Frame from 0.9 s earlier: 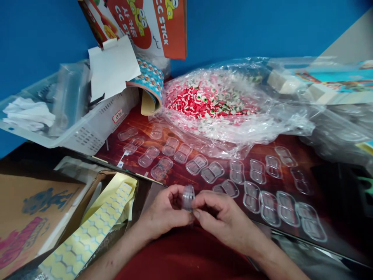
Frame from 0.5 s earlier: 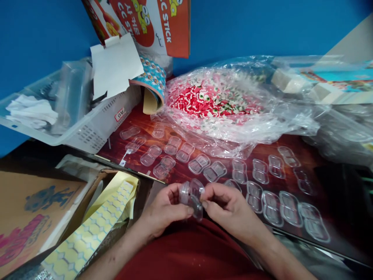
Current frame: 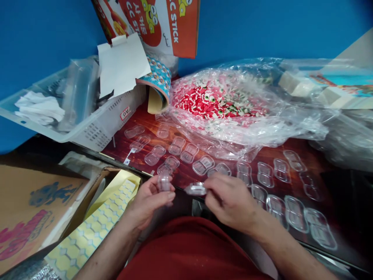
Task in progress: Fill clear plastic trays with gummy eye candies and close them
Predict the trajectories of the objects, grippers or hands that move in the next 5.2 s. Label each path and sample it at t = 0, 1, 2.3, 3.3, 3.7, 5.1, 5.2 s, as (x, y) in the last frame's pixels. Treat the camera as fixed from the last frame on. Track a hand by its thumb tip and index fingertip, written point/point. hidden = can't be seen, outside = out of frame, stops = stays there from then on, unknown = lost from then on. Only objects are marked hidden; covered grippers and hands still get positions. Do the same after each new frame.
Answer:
stack of clear plastic trays: (165, 184) (159, 180) (137, 169) (135, 176) (134, 172) (125, 164) (126, 163)
clear plastic tray: (196, 189) (181, 171) (170, 169) stops
left hand: (176, 192)/(171, 179) (166, 191)/(167, 176) (139, 176)/(145, 167) (142, 186)/(142, 172) (143, 180)/(141, 170) (126, 168)/(128, 173) (128, 168)/(129, 173)
right hand: (206, 189)/(202, 193) (179, 149)/(177, 151) (132, 164)/(143, 169) (142, 177)/(143, 179) (144, 173)/(141, 177) (146, 123)/(146, 124) (154, 133)/(158, 137)

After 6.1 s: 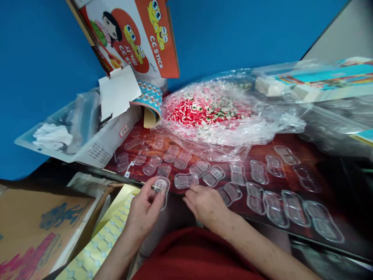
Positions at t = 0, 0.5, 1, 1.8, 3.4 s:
stack of clear plastic trays: (160, 182) (178, 185) (211, 193) (204, 187) (213, 184)
clear plastic tray: (186, 181) (206, 179) (234, 188) (290, 206) (308, 175)
right hand: (189, 194)/(189, 198) (208, 185)/(210, 194) (212, 209)/(213, 217) (291, 215)/(291, 218) (323, 189)/(322, 188)

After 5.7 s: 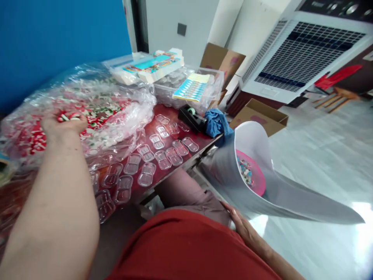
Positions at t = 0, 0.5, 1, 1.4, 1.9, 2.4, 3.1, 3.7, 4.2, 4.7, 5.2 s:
handful of gummy candies: hidden (58, 158) (66, 204) outside outside outside outside outside outside outside outside
right hand: (232, 212)/(220, 206) (113, 165)/(113, 152) (58, 211)/(54, 214) outside outside outside outside outside outside outside outside

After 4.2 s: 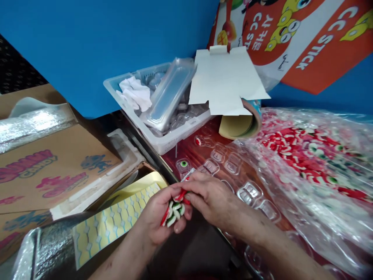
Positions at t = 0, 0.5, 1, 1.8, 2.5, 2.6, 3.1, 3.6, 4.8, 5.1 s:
handful of gummy candies: (175, 209) (174, 199) (169, 194) (184, 215) (193, 221) (192, 216) (189, 205) (193, 209) (191, 212) (209, 228)
green gummy eye candy: hidden (183, 180) (188, 164) hidden hidden hidden hidden hidden hidden hidden
red and white gummy candy: hidden hidden hidden (208, 166) (204, 174) stops
red and white gummy candy: hidden hidden hidden hidden (213, 192) (221, 167) (218, 158) stops
red and white gummy candy: hidden hidden hidden hidden hidden hidden hidden (217, 158) (187, 153) (187, 153)
left hand: (181, 190)/(191, 190) (179, 181)/(181, 176) (178, 177)/(177, 172) (197, 193)/(195, 189) (210, 199)/(207, 197) (205, 203)/(204, 192) (198, 181)/(202, 179) (204, 186)/(207, 178) (198, 188)/(207, 184) (216, 197)/(221, 189)
right hand: (188, 196)/(177, 198) (184, 182)/(176, 182) (188, 164)/(185, 164) (213, 169)/(206, 170) (218, 187)/(215, 190) (226, 166)/(224, 168) (228, 156)/(224, 157) (219, 160)/(214, 161) (223, 173)/(219, 179) (232, 207)/(224, 210)

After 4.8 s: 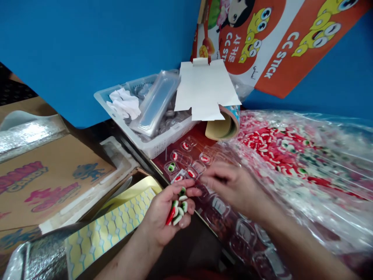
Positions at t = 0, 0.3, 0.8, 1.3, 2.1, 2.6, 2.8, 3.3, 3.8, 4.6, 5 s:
handful of gummy candies: (178, 208) (193, 220) (188, 225) (169, 208) (166, 201) (170, 210) (164, 204) (161, 196) (160, 210) hidden hidden
green gummy eye candy: hidden (199, 198) (211, 171) (200, 166) (188, 161) stops
green gummy eye candy: hidden hidden hidden hidden (176, 192) (183, 188) (198, 139) (195, 138) stops
green gummy eye candy: hidden hidden hidden hidden hidden hidden hidden (171, 183) (197, 138) hidden hidden
left hand: (184, 186)/(192, 181) (199, 192)/(204, 184) (199, 212)/(202, 194) (180, 180)/(183, 184) (171, 182)/(177, 176) (181, 190)/(183, 175) (173, 183)/(174, 176) (168, 178)/(173, 167) (174, 183)/(176, 178) (187, 152)/(189, 155) (186, 153)/(189, 153)
right hand: (203, 170)/(200, 176) (211, 199)/(206, 202) (212, 172)/(209, 168) (191, 163)/(188, 160) (187, 158)/(187, 160) (186, 185)/(183, 187) (200, 140)/(198, 135) (191, 141)/(190, 136) (197, 137)/(196, 141) (197, 136)/(193, 136) (190, 134)/(192, 133)

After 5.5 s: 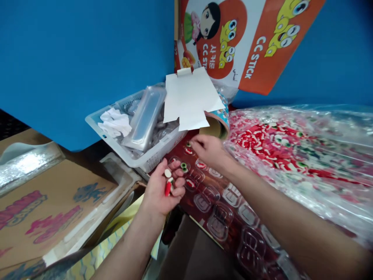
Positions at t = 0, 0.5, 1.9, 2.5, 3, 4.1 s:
handful of gummy candies: (168, 182) (200, 248) (179, 231) (173, 228) (198, 279) hidden
green gummy eye candy: hidden (207, 221) (197, 179) stops
green gummy eye candy: hidden (203, 233) (196, 172) (195, 173) stops
red and white gummy candy: hidden hidden (179, 224) (175, 219) (204, 256) (198, 208)
green gummy eye candy: hidden hidden (178, 236) (171, 236) outside (214, 203)
left hand: (171, 159)/(182, 165) (204, 209)/(212, 212) (178, 198)/(187, 201) (170, 197)/(185, 197) (205, 231)/(229, 252) (192, 224)/(200, 215)
right hand: (191, 144)/(189, 149) (208, 225)/(209, 243) (201, 173)/(199, 177) (199, 174)/(196, 174) (211, 256)/(207, 263) (217, 208)/(214, 211)

